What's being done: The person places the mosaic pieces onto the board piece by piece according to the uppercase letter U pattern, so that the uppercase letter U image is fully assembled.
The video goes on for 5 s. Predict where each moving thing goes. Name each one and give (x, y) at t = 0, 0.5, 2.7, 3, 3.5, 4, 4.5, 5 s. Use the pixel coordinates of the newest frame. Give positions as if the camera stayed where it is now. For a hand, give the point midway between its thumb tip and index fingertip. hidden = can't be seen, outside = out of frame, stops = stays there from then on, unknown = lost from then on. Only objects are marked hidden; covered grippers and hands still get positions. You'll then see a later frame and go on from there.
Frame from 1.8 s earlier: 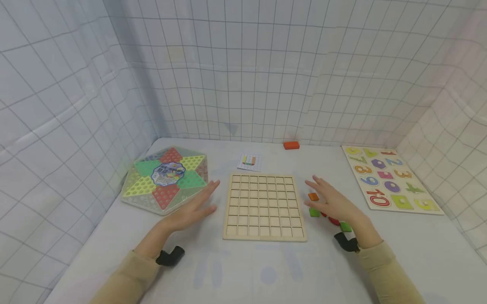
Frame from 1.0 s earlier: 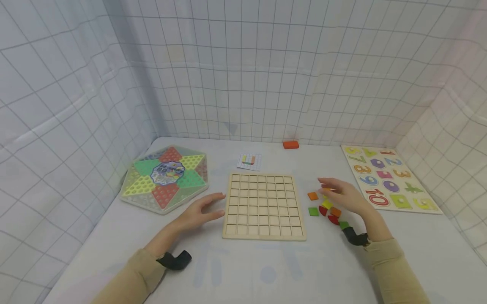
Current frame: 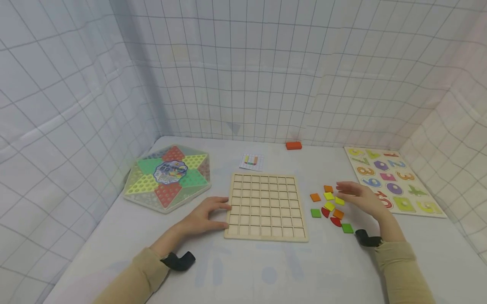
yellow square mosaic tile: (339, 201) (339, 201) (339, 200) (339, 199) (340, 193) (324, 180) (293, 171) (268, 171)
right hand: (328, 189) (331, 192) (329, 198) (329, 199) (331, 192) (315, 178) (284, 170) (259, 170)

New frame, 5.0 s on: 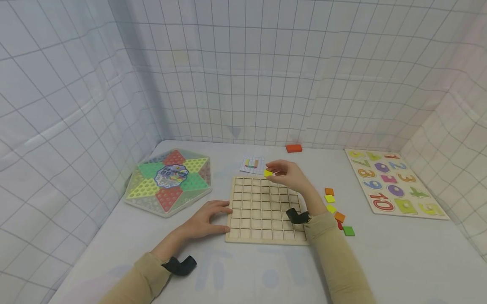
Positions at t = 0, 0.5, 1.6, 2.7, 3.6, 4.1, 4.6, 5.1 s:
yellow square mosaic tile: (269, 173) (252, 177) (248, 184) stops
right hand: (260, 172) (244, 176) (238, 184) stops

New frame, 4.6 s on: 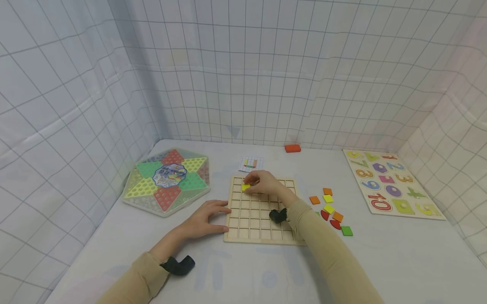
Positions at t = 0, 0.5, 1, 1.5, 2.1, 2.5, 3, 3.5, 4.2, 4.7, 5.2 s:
right hand: (237, 186) (236, 185) (253, 177) (285, 169) (306, 170) (314, 175) (322, 180) (321, 185) (319, 192) (318, 196) (319, 197)

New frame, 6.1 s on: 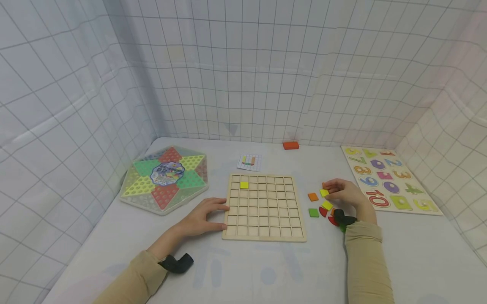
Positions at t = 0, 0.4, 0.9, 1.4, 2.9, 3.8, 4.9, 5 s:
yellow square mosaic tile: (324, 193) (324, 192) (323, 191) (323, 190) (323, 190) (323, 188) (304, 171) (301, 170)
right hand: (316, 192) (316, 191) (315, 191) (316, 191) (315, 190) (316, 188) (296, 173) (293, 172)

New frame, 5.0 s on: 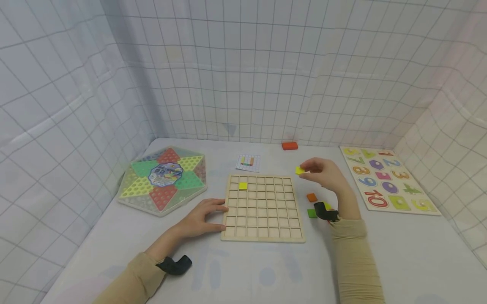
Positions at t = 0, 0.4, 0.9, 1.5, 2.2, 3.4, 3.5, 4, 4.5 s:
yellow square mosaic tile: (300, 171) (286, 167) (259, 170) (246, 177) (242, 183) (243, 191) stops
right hand: (292, 172) (278, 168) (253, 171) (238, 178) (234, 185) (234, 192) stops

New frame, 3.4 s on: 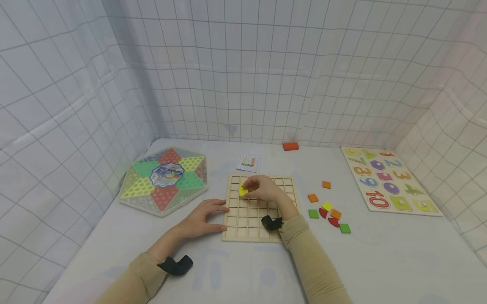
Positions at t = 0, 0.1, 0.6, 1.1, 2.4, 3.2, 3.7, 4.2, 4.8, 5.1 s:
right hand: (235, 192) (235, 192) (235, 193) (235, 194) (261, 182) (296, 190) (303, 192) (305, 196) (309, 198) (311, 200)

